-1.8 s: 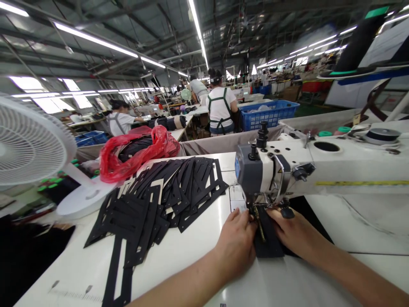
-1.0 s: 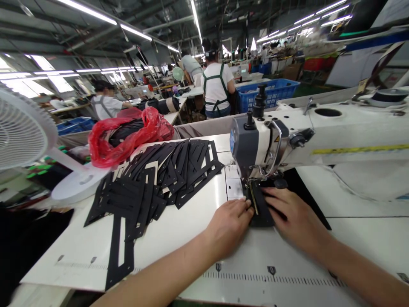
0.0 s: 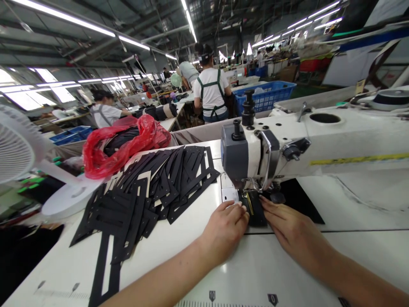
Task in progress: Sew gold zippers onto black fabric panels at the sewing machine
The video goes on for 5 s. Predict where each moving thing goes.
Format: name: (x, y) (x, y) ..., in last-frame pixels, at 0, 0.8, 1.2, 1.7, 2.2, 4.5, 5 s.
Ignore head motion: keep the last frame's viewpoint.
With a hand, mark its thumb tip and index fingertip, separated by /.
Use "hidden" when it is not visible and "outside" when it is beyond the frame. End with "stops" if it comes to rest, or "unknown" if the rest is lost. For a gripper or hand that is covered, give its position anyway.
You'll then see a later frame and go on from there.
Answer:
black fabric panel with gold zipper: (275, 194) (267, 192) (266, 192) (263, 193) (259, 193) (302, 225) (307, 234)
left hand: (247, 220)/(251, 216) (247, 211)/(250, 210) (246, 207)/(249, 206) (246, 206)/(247, 206) (245, 204)/(248, 204) (318, 297)/(328, 266) (321, 286)/(331, 260)
right hand: (273, 216)/(258, 212) (268, 204)/(256, 203) (266, 199)/(259, 201) stops

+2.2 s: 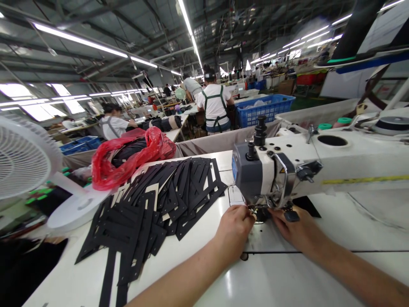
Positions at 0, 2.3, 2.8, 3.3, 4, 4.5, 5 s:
black fabric panel with gold zipper: (268, 208) (317, 244) (323, 254) (313, 258) (312, 250) (311, 247) (315, 249)
left hand: (255, 219)/(257, 220) outside/(349, 292) outside/(351, 284) (254, 229)/(257, 222) (252, 225)/(257, 221) (256, 225)/(257, 221) (256, 225)/(258, 222)

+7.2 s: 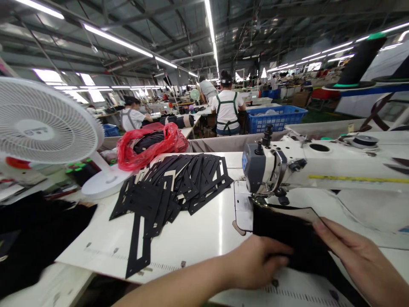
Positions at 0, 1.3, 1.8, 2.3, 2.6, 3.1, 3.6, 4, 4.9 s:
black fabric panel with gold zipper: (299, 237) (297, 252) (297, 247) (299, 250) (303, 251) (296, 249) (298, 253) (296, 253) (292, 235)
left hand: (273, 249)/(285, 245) (256, 243)/(258, 249) (254, 222)/(255, 223) (257, 222)/(257, 223) (258, 222)/(257, 222) (254, 220)/(260, 213) (256, 223)/(261, 220) (254, 222)/(260, 222) (256, 222)/(263, 218)

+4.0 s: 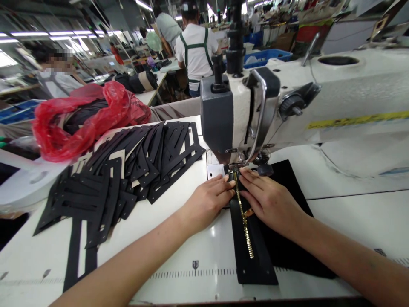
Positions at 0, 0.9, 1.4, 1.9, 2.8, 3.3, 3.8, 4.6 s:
black fabric panel with gold zipper: (278, 223) (274, 204) (274, 199) (269, 190) (266, 182) (265, 180) (263, 182) (266, 172)
left hand: (230, 196)/(238, 194) (232, 196)/(241, 189) (234, 205)/(238, 201) (232, 192)/(236, 189) (238, 198)/(241, 193) (238, 194)/(243, 186) (234, 194)/(243, 186) (237, 196)/(235, 197)
right hand: (245, 190)/(239, 177) (247, 197)/(241, 194) (252, 205)/(240, 189) (249, 191)/(238, 178) (246, 178)/(245, 180) (243, 175)/(246, 174) (245, 164)/(246, 171) (250, 198)/(241, 194)

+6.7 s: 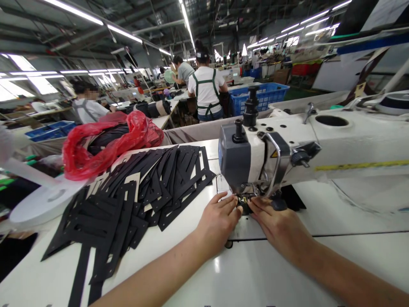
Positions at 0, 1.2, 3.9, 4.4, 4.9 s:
black fabric panel with gold zipper: (267, 198) (264, 196) (298, 232) (302, 236) (294, 233)
left hand: (242, 213)/(245, 210) (240, 205)/(241, 207) (317, 284)/(322, 250) (312, 284)/(321, 254) (241, 219)/(243, 211)

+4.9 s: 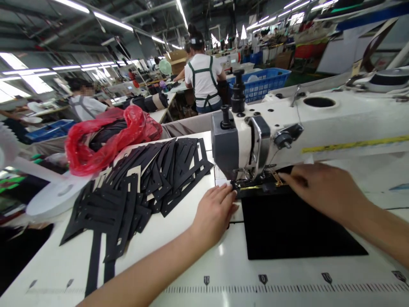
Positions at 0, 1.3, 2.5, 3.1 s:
black fabric panel with gold zipper: (284, 213) (284, 209) (280, 204) (284, 204)
left hand: (236, 204)/(239, 197) (237, 199)/(240, 198) (235, 190)/(238, 191) (236, 191)/(238, 193)
right hand: (273, 182)/(281, 188) (247, 197)/(242, 191) (249, 190)/(241, 189) (245, 190)/(244, 183)

